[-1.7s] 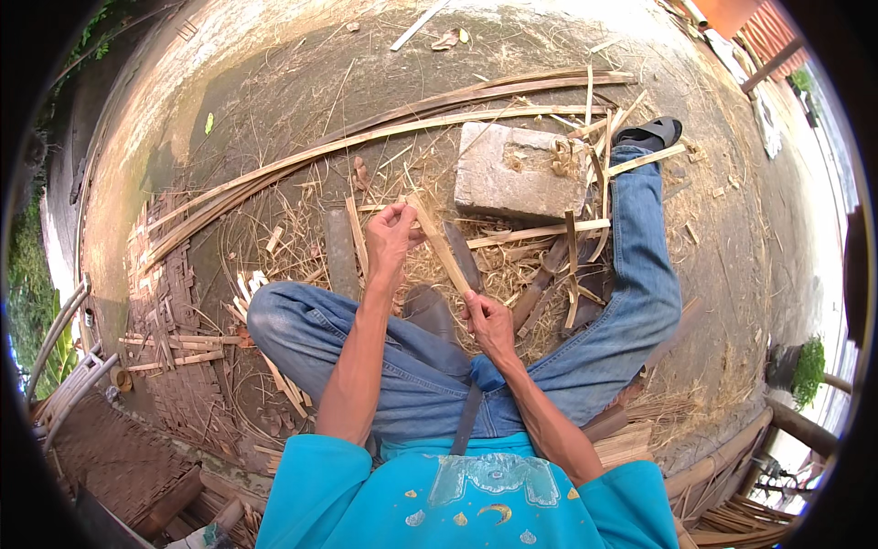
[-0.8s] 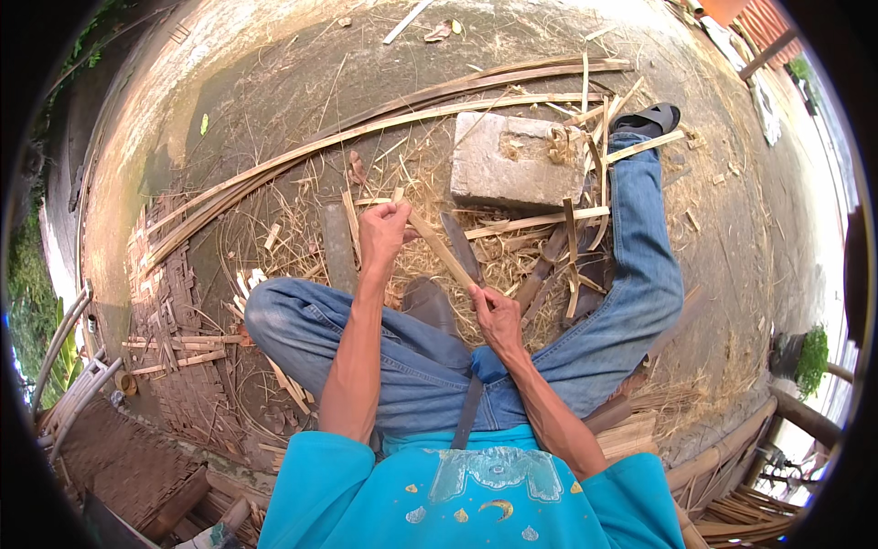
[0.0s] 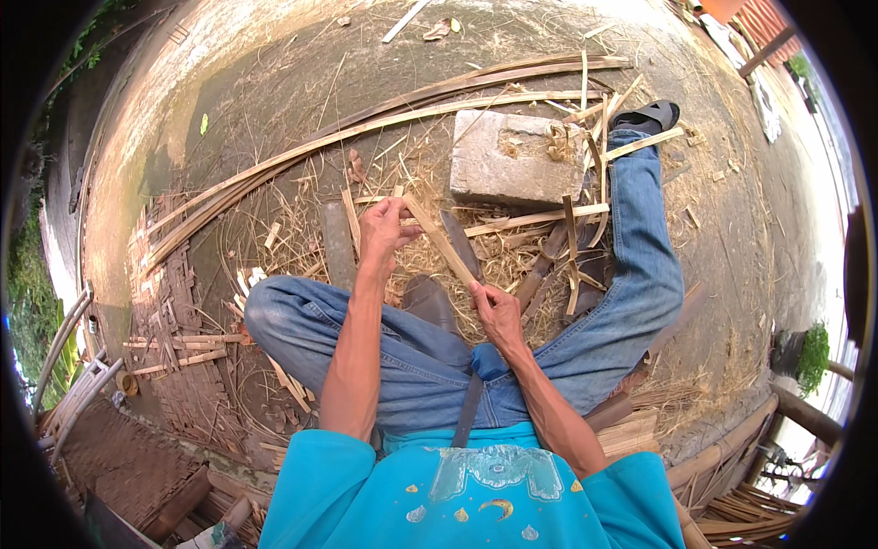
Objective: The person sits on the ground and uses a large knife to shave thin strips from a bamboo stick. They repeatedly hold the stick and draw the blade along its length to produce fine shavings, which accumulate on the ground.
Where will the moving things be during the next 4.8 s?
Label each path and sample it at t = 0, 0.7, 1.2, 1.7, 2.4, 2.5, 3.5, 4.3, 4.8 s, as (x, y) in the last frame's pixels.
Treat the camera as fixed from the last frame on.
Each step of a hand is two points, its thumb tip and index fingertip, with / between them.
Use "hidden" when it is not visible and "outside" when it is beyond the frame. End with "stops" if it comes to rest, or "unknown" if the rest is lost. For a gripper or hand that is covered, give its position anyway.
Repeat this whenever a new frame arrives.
pale flat bamboo strip: (440, 242) (408, 227) (408, 136) (378, 223) (380, 213) (382, 219) (391, 219) (383, 209) (392, 214)
large knife with wooden handle: (469, 261) (469, 261) (469, 261) (469, 261) (469, 261) (469, 261) (469, 261) (477, 262) (476, 283)
left hand: (402, 198)/(410, 204) (263, 198)/(271, 193) (369, 306)/(371, 307) (370, 313)/(372, 313) (346, 314)/(352, 307) (331, 314)/(341, 302) (357, 171)/(358, 168) (327, 177)/(326, 172) (349, 184)/(343, 191)
right hand: (473, 284)/(475, 303) (459, 281)/(459, 257) (426, 220)/(421, 188) (423, 250)/(417, 228) (415, 278)/(411, 272) (416, 282)/(409, 282) (432, 282)/(429, 275) (485, 298)/(499, 278) (477, 316)/(482, 319)

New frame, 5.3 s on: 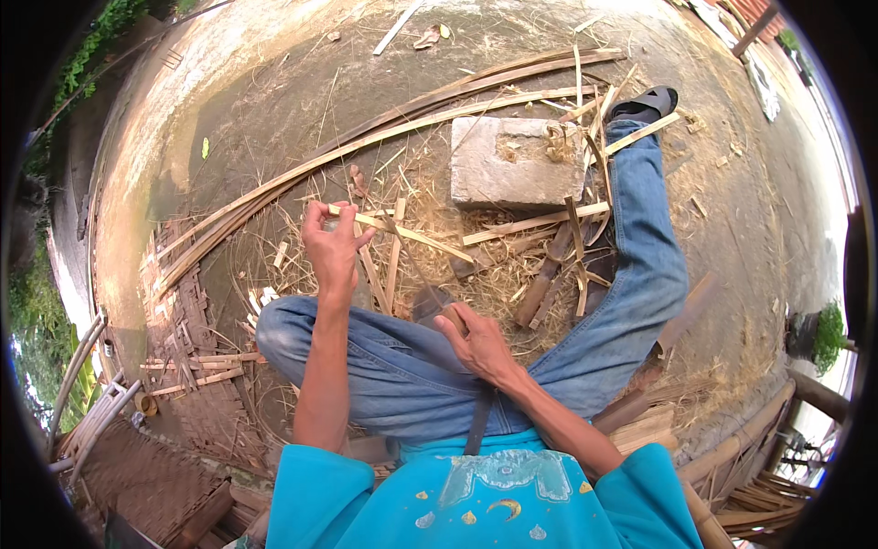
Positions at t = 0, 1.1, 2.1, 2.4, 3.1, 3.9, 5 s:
large knife with wooden handle: (442, 298) (455, 289) (479, 280) (425, 265) (487, 281) (424, 272) (454, 278)
left hand: (350, 204)/(340, 217) (351, 200)/(343, 212) (350, 199)/(348, 205) (356, 201)/(358, 207) (348, 199)/(357, 194) (349, 212)/(340, 192) (361, 211)/(361, 192)
right hand: (439, 322)/(452, 323) (451, 304)/(459, 317) (477, 294)/(482, 311) (430, 288)/(446, 304) (487, 285)/(482, 304) (430, 292)/(437, 304) (454, 292)/(462, 306)

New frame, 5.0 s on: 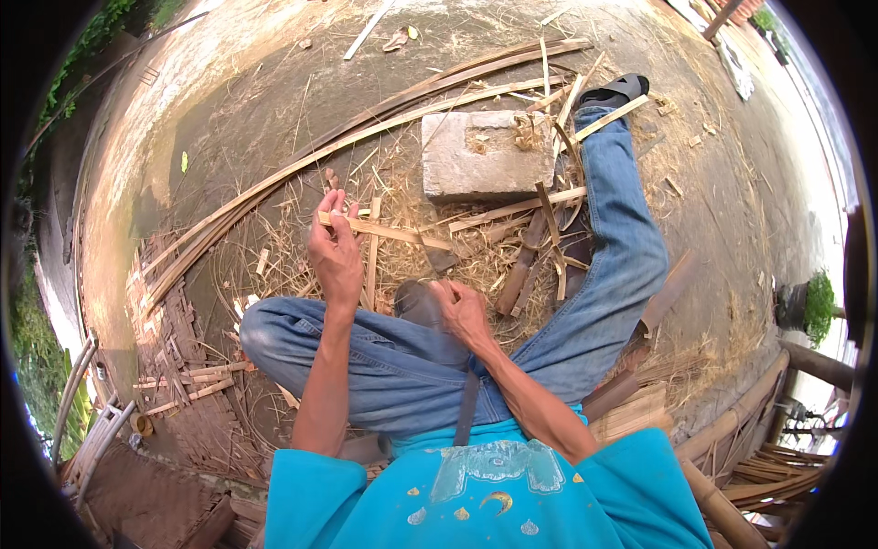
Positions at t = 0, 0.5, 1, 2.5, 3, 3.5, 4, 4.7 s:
pale flat bamboo strip: (384, 232) (386, 233) (383, 235) (430, 269) (427, 275) (429, 285) (437, 298) (435, 294)
large knife with wooden handle: (434, 272) (445, 272) (457, 278) (481, 184) (433, 275) (439, 258) (498, 182) (460, 231)
left hand: (336, 208)/(337, 191) (334, 212)/(337, 198) (335, 212)/(337, 199) (431, 281)/(444, 273) (429, 285)/(441, 275) (417, 295)/(443, 282) (423, 317)/(450, 300) (446, 318)/(448, 299)
right hand: (434, 285)/(443, 299) (442, 285)/(451, 304) (450, 282)/(460, 302) (498, 220)/(510, 227) (471, 272)/(484, 271) (474, 266)/(488, 266) (504, 219)/(513, 221) (498, 249)/(509, 248)

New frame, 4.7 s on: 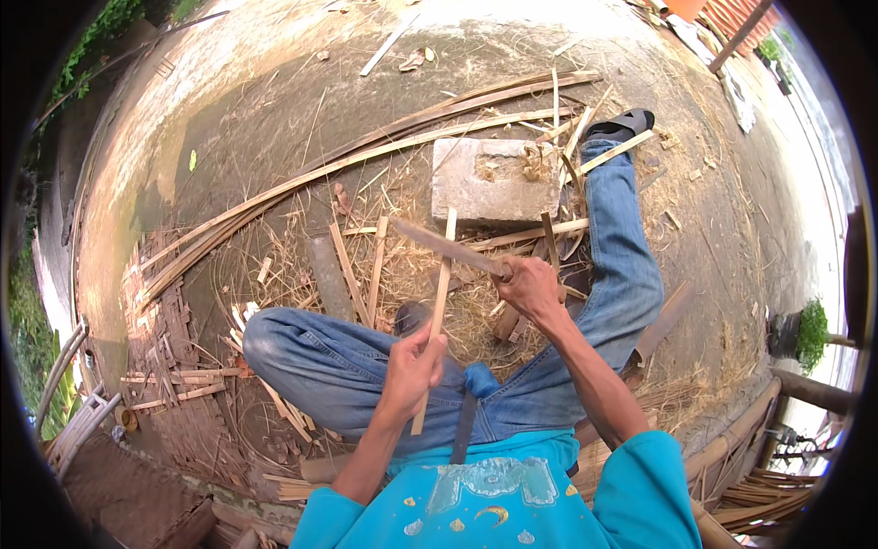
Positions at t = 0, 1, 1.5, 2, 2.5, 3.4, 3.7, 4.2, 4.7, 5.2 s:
pale flat bamboo strip: (438, 316) (434, 304) (432, 309) (433, 315) (437, 317) (377, 305) stops
large knife with wooden handle: (464, 255) (485, 240) (460, 264) (456, 271) (560, 196) (422, 302) (412, 301) (417, 309) (427, 304) (440, 295)
left hand: (448, 340)/(449, 321) (435, 315)/(440, 309) (433, 317)/(442, 320) (435, 330)/(443, 331) (431, 333)/(439, 336) (387, 300)/(386, 299) (387, 302)/(386, 299) (387, 299)/(383, 296) stops
right hand: (500, 275)/(510, 274) (504, 275)/(515, 279) (495, 279)/(506, 274) (497, 279)/(508, 275) (550, 234)/(563, 243) (435, 330)/(449, 333) (432, 330)/(449, 340) (435, 332)/(451, 339) (439, 329)/(456, 336) (445, 323)/(460, 334)

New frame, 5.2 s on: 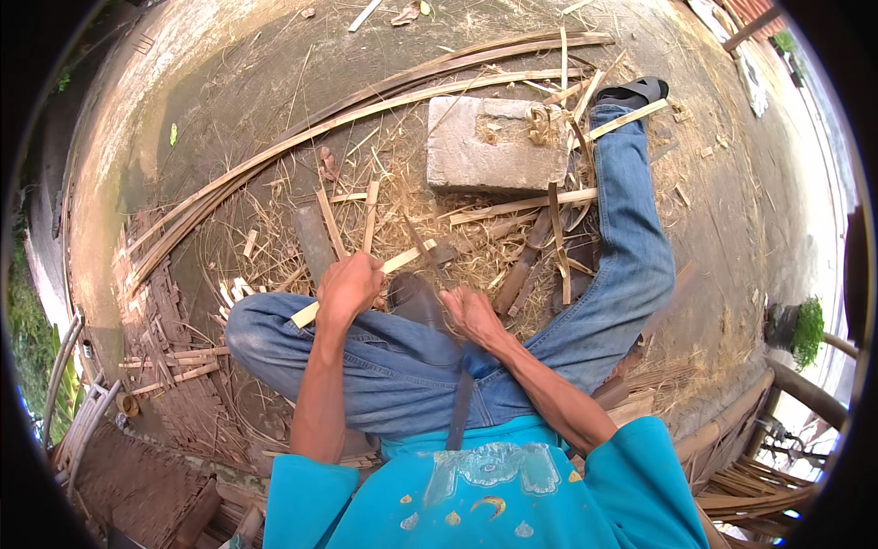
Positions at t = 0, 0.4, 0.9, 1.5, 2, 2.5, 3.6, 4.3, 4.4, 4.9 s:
pale flat bamboo strip: (365, 281) (368, 281) (367, 279) (374, 229) (409, 238) (442, 252) (226, 323) hidden hidden hidden
large knife with wooden handle: (435, 270) (425, 281) (452, 268) (452, 263) (468, 289) stops
bamboo strip with brown skin: (524, 206) (524, 206) (524, 206) (524, 206) (524, 206) (524, 206) (524, 206) (526, 205) (522, 207) (439, 227)
left hand: (380, 275)/(377, 264) (381, 276)/(378, 264) (380, 274)/(377, 260) (376, 236)/(375, 233) (401, 258)/(399, 248) (482, 207)/(476, 219) (190, 316)/(202, 281) (215, 328)/(221, 315) (190, 317)/(194, 302) (398, 167)/(403, 160)
right hand: (441, 297)/(457, 308) (444, 297)/(460, 304) (459, 282)/(463, 303) (467, 288)/(480, 291) (499, 188)/(485, 188) (518, 195)/(505, 196) (422, 277)/(413, 294) (524, 206)/(525, 201) (523, 206)/(524, 204) (437, 260)/(438, 243)

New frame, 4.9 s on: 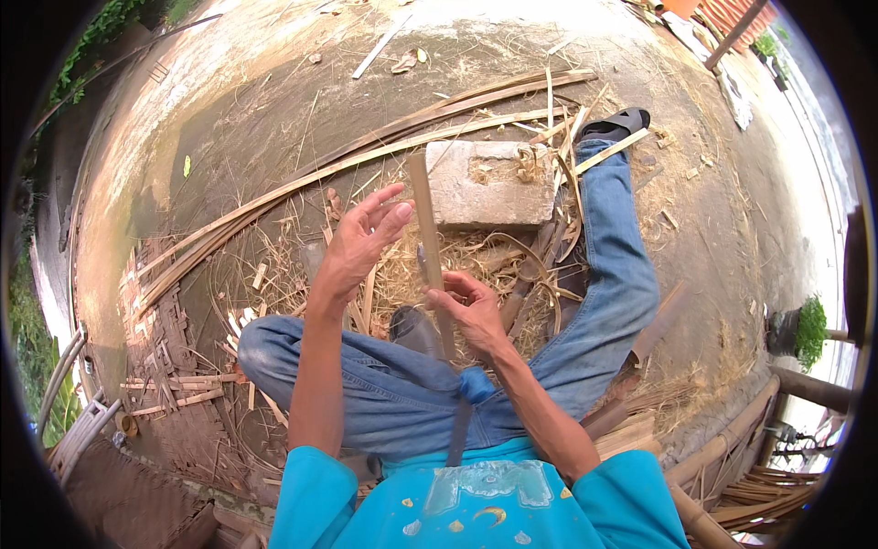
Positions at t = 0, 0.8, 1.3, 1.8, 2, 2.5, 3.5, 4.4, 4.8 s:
large knife with wooden handle: (428, 272) (460, 302) (419, 307) (455, 299) (456, 301) (439, 318) (462, 308) (422, 298) (430, 291)
bamboo strip with brown skin: (432, 258) (360, 244) (385, 255) (384, 256) (382, 256) (381, 258) (381, 261) (389, 264) (393, 266)
left hand: (396, 205)/(401, 200) (330, 226)/(330, 221) (357, 244)/(358, 237) (360, 243)/(362, 234) (360, 244)/(358, 231) (358, 248)/(357, 239) (339, 241)/(345, 241) (360, 253)/(362, 249) (363, 256)/(368, 245)
right hand: (433, 291)/(434, 276) (470, 327)/(483, 308) (424, 323)/(439, 334) (454, 313)/(466, 329) (455, 314)/(460, 336) (450, 327)/(462, 346) (468, 323)/(462, 341) (431, 333)/(437, 345) (442, 327)/(453, 339)

